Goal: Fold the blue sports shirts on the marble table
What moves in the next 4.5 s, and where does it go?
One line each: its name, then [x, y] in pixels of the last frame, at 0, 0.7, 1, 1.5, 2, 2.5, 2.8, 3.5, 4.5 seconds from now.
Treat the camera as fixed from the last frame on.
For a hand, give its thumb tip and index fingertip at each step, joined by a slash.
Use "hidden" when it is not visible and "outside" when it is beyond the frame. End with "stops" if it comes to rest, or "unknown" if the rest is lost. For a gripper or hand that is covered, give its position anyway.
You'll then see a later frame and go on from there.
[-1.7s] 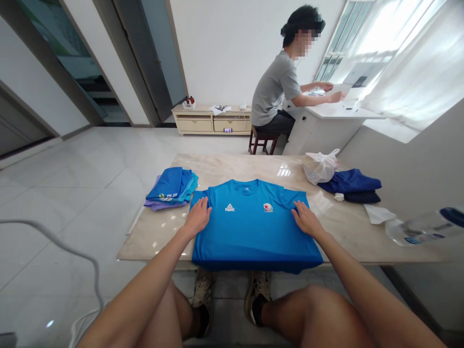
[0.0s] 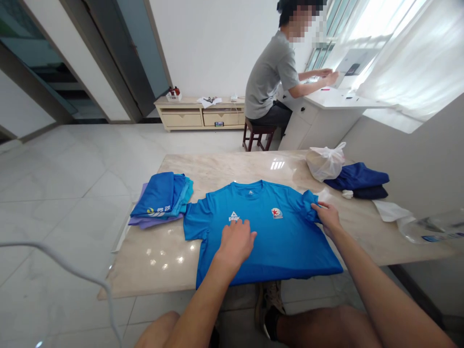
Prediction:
left hand: [254, 232]/[248, 228] [240, 224]/[233, 219] [223, 221]/[217, 216] [203, 221]/[196, 216] [210, 216]/[200, 222] [245, 228]/[242, 211] [237, 224]/[235, 212] [250, 223]/[246, 211] outside/[217, 321]
right hand: [308, 203]/[314, 202] [287, 205]/[280, 195] [293, 211]/[285, 206] [265, 218]/[261, 213] [270, 226]/[268, 220] [264, 227]/[262, 221] [273, 225]/[272, 222] [279, 227]/[277, 224] [335, 335]/[321, 307]

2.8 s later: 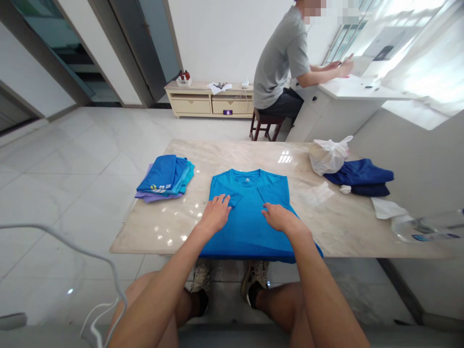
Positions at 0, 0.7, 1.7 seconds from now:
left hand: [230, 207]/[230, 196] [243, 207]/[241, 197] [194, 305]/[200, 278]
right hand: [263, 211]/[264, 209] [268, 213]/[268, 210] [297, 300]/[292, 281]

